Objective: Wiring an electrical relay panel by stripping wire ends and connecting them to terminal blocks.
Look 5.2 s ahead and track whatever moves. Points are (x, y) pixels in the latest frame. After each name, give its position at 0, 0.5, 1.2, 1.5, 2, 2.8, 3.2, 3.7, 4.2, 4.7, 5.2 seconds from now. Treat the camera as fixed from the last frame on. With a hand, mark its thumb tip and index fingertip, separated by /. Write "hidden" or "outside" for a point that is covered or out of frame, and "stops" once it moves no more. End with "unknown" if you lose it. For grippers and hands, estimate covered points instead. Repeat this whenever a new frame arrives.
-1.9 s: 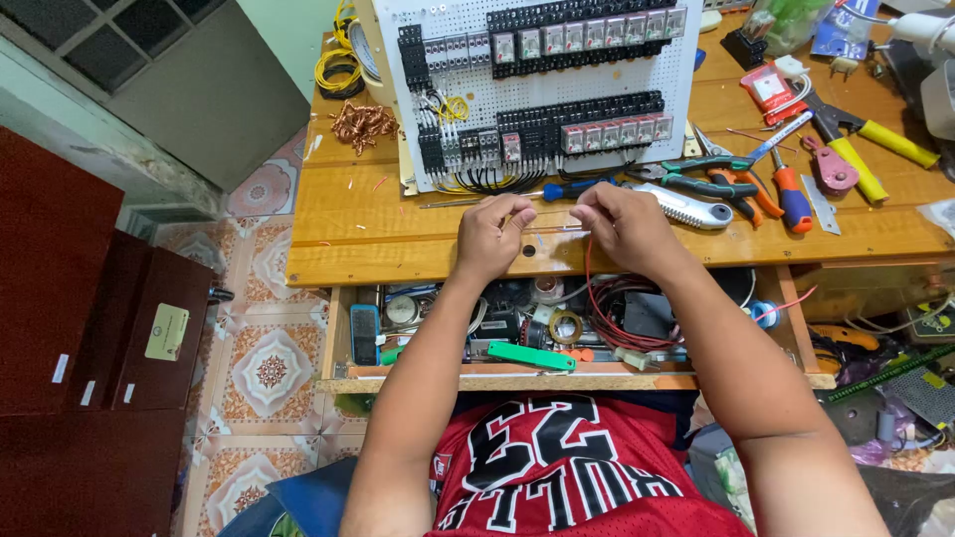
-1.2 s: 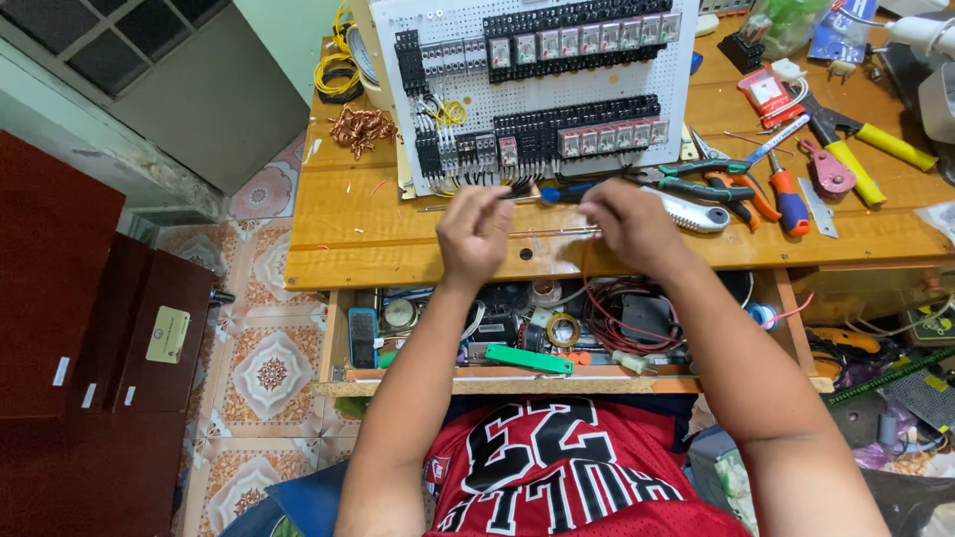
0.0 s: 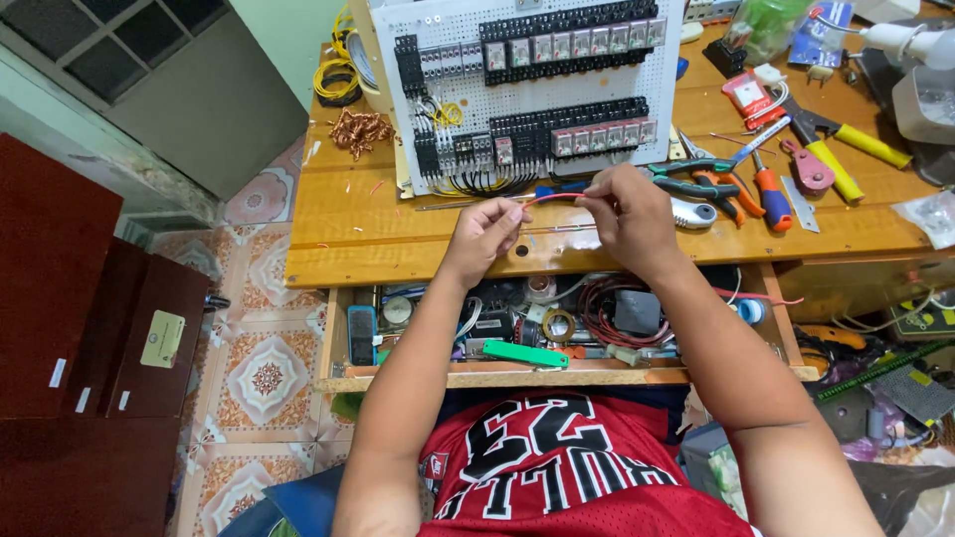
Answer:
thin red wire: (564, 195) (668, 253) (650, 231) (652, 231) (623, 207) (655, 219) (628, 201) (626, 201) (643, 230) (634, 239) (667, 262)
green and black handled pliers: (679, 178) (679, 178) (664, 174) (690, 156) (614, 222) (593, 231) (592, 229) (598, 232) (577, 255) (554, 245) (583, 218)
left hand: (520, 210)/(530, 218) (546, 237)/(555, 235) (554, 246)/(559, 247) (556, 237)/(560, 245) (544, 218)/(560, 228) (540, 216)/(549, 211) (557, 226)/(563, 219) (558, 229)/(564, 226) (573, 243)/(533, 251) (563, 232)/(513, 252) (556, 224)/(520, 244)
right hand: (582, 195)/(590, 196) (544, 232)/(543, 221) (682, 191)/(686, 173) (700, 172)/(714, 160) (630, 238)/(629, 251) (598, 266)/(622, 259) (596, 264)/(621, 255) (603, 264)/(619, 250) (587, 283)/(595, 281) (568, 264)/(564, 281) (589, 237)/(590, 253)

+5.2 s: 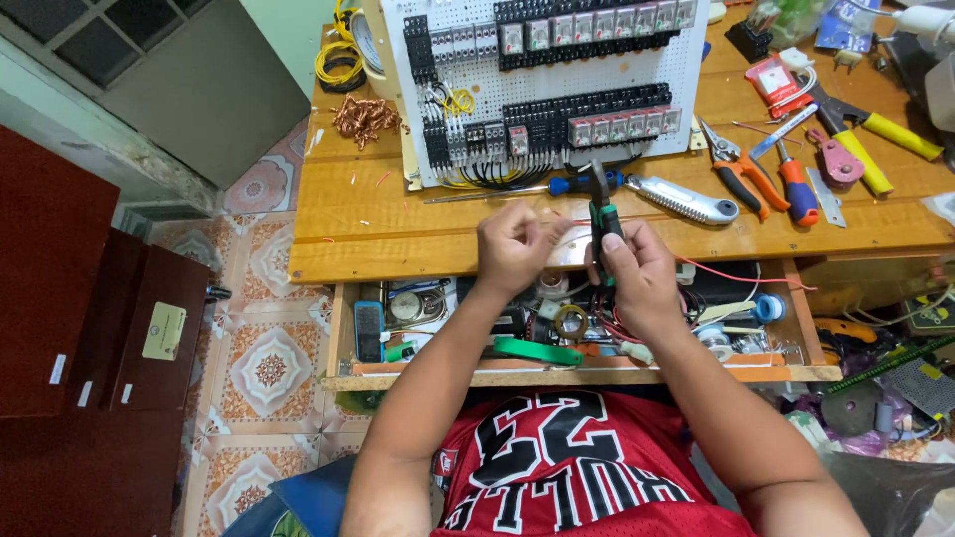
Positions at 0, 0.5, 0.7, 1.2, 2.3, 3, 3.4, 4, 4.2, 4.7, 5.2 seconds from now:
thin red wire: (689, 263) (561, 252) (778, 280) (572, 222) (568, 272) (552, 226) (561, 238) (560, 223) (562, 222) (574, 215) (572, 222)
green and black handled pliers: (606, 219) (515, 192) (414, 206) (383, 205) (424, 196) (600, 204) (609, 209) (601, 211) (606, 208) (615, 196) (617, 214)
left hand: (571, 220)/(532, 241) (524, 207)/(512, 227) (518, 204)/(504, 223) (527, 215)/(512, 230) (530, 223)/(513, 236) (544, 217)/(548, 225) (552, 231)/(550, 241) (550, 212)/(547, 212) (555, 215)/(553, 212) (565, 230)/(565, 218) (556, 229)/(569, 230)
right hand: (606, 235)/(606, 252) (523, 223)/(543, 202) (430, 228)/(438, 208) (394, 212)/(394, 207) (437, 208)/(460, 201) (564, 224)/(572, 195) (576, 241)/(580, 226) (574, 231)/(580, 216) (574, 229)/(583, 213) (586, 214)/(595, 199) (586, 214)/(598, 207)

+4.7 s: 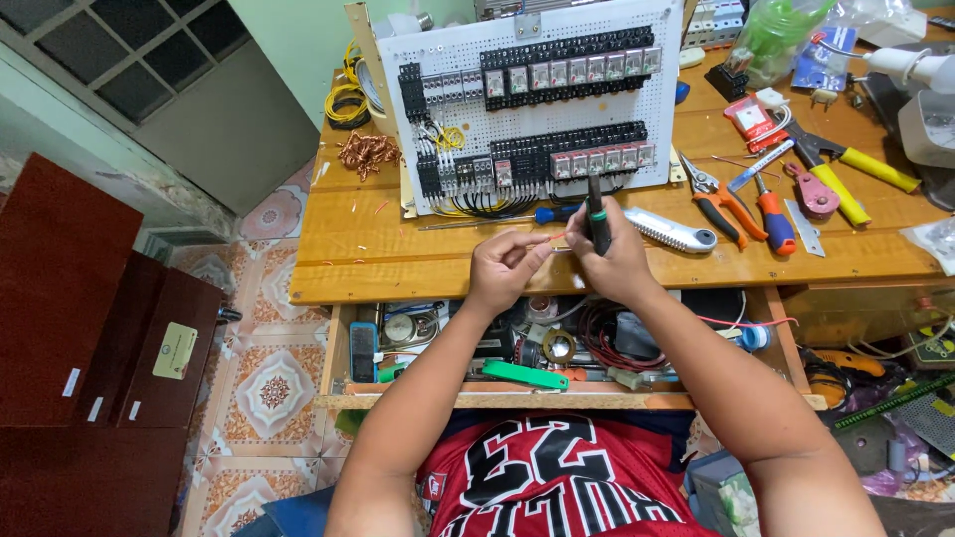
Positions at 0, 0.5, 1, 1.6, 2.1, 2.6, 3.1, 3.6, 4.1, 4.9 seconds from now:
thin red wire: (558, 236) (556, 241) (557, 249) (554, 248) (544, 250) (545, 253) (553, 255) (548, 266) (531, 262) (520, 245)
green and black handled pliers: (597, 218) (598, 235) (595, 230) (583, 226) (576, 223) (564, 231) (572, 232) (561, 235) (539, 246) (545, 232)
left hand: (550, 249)/(549, 238) (541, 248)/(554, 249) (555, 256)/(559, 250) (544, 241)/(556, 237) (515, 221)/(526, 220) (522, 230)/(526, 227) (522, 231)/(518, 231) (541, 246)/(516, 248) (533, 236)/(490, 260) (498, 215)/(504, 205)
right hand: (570, 235)/(578, 221) (570, 235)/(580, 227) (560, 241)/(566, 227) (561, 242)/(565, 223) (580, 247)/(597, 247) (570, 251)/(595, 248) (572, 251)/(597, 246) (565, 256)/(586, 253) (541, 270)/(555, 272) (540, 258)/(556, 263)

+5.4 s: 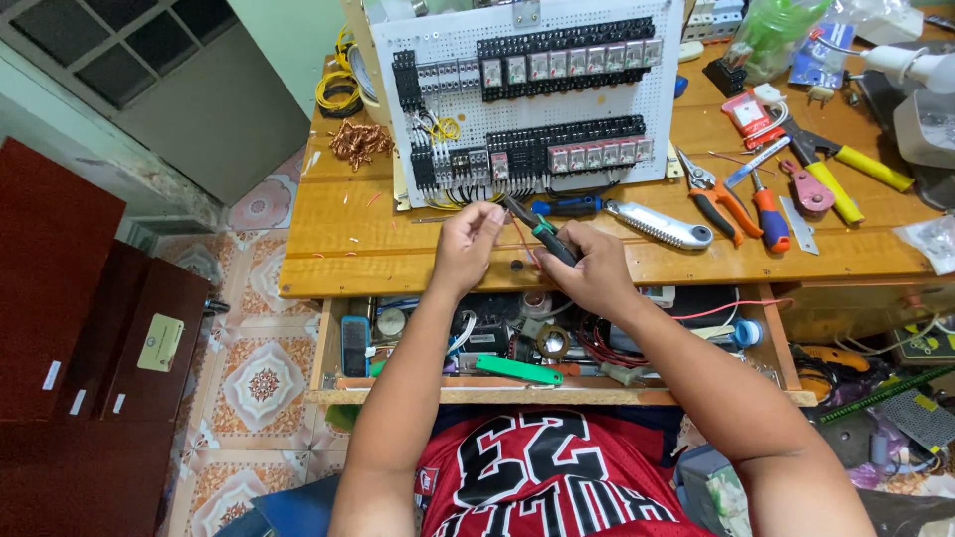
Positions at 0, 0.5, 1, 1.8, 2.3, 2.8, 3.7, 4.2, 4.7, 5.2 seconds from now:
thin red wire: (527, 248) (530, 245) (530, 253) (648, 300) (541, 261) (749, 301) (560, 283) (509, 242) (550, 229) (649, 268)
green and black handled pliers: (542, 230) (545, 234) (547, 233) (537, 236) (563, 205) (418, 216) (445, 177) (537, 215) (586, 196) (575, 198)
left hand: (499, 213)/(508, 217) (498, 216)/(510, 211) (502, 224)/(508, 227) (532, 226)/(492, 250) (528, 221)/(494, 244) (496, 211)/(490, 207) (489, 224)/(493, 221) (490, 205)/(493, 206) (528, 225)/(532, 231) (541, 238)/(542, 241)
right hand: (540, 253)/(561, 253) (542, 257)/(563, 255) (550, 256)/(568, 252) (531, 258)/(549, 265) (557, 229)/(572, 239) (433, 237)/(438, 219) (455, 212)/(466, 201) (516, 260)/(518, 233) (555, 216)/(558, 203) (546, 219)/(547, 210)

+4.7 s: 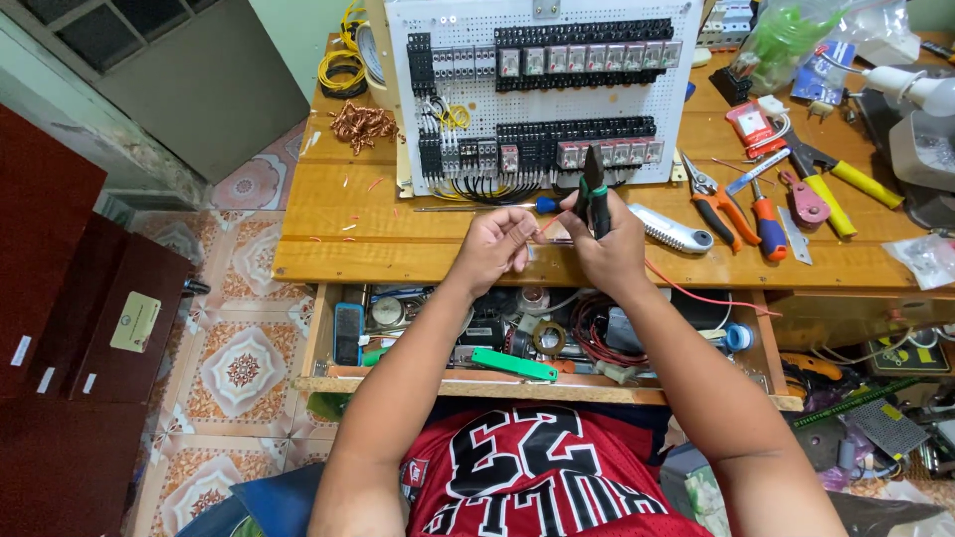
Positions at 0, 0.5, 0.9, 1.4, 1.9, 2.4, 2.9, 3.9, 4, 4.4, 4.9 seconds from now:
thin red wire: (555, 224) (652, 268) (659, 271) (660, 271) (545, 213) (659, 278) (655, 274) (623, 289) (624, 289) (646, 309) (684, 314)
green and black handled pliers: (594, 192) (586, 192) (592, 193) (588, 191) (575, 198) (555, 216) (554, 221) (544, 223) (545, 223) (554, 214) (555, 223)
left hand: (533, 219)/(536, 225) (545, 232)/(546, 235) (544, 234)/(541, 234) (548, 238)/(549, 234) (495, 201)/(506, 203) (504, 206)/(514, 200) (509, 209)/(522, 211) (532, 217)/(488, 245) (534, 216)/(488, 246) (510, 207)/(499, 232) (493, 201)/(501, 201)
right hand: (561, 212)/(565, 198) (553, 214)/(555, 204) (561, 214)/(566, 209) (557, 217)/(564, 212) (566, 220)/(587, 233) (548, 241)/(573, 241) (548, 242)/(568, 240) (534, 238)/(539, 258) (536, 238)/(538, 259) (539, 231)/(547, 249) (541, 242)/(562, 240)

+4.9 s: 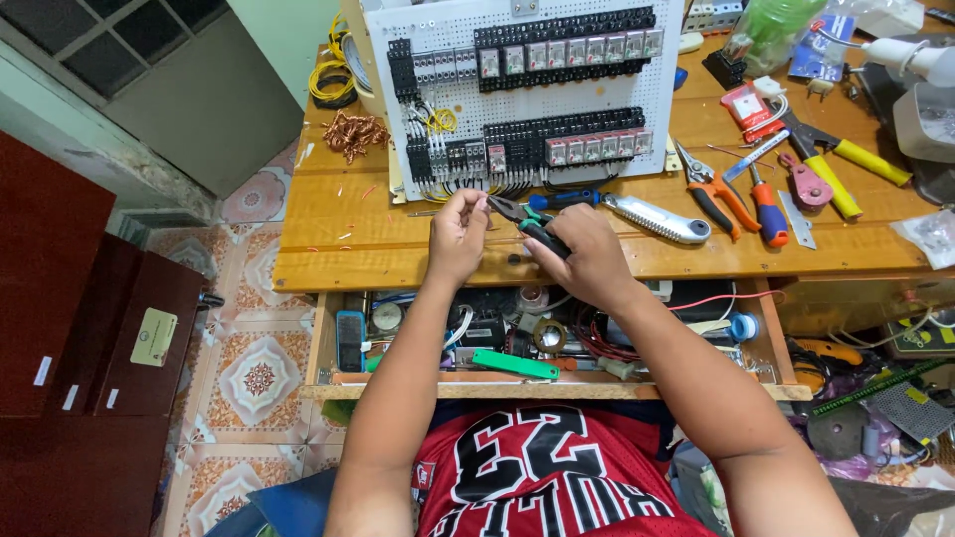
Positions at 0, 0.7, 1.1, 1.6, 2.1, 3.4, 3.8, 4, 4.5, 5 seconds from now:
thin red wire: (679, 306) (537, 251) (559, 286) (586, 310) (597, 319) (571, 298) (564, 276) (548, 260) (558, 271) (566, 290)
green and black handled pliers: (533, 222) (556, 227) (555, 227) (564, 222) (564, 222) (564, 222) (553, 227) (553, 227) (556, 228) (562, 202)
left hand: (481, 202)/(490, 201) (470, 200)/(478, 199) (510, 217)/(516, 217) (529, 237)/(534, 238) (541, 231)/(543, 224) (508, 215)/(509, 212) (490, 205)/(491, 201) (486, 203)/(484, 200) (490, 207)/(490, 205) (500, 213)/(497, 213)
right hand: (529, 241)/(551, 238) (559, 245)/(575, 234) (565, 245)/(571, 227) (539, 238)/(541, 261) (539, 234)/(540, 233) (554, 244)/(567, 211) (554, 236)/(571, 203) (561, 247)/(569, 219) (564, 241)/(580, 230) (571, 211)/(583, 229)

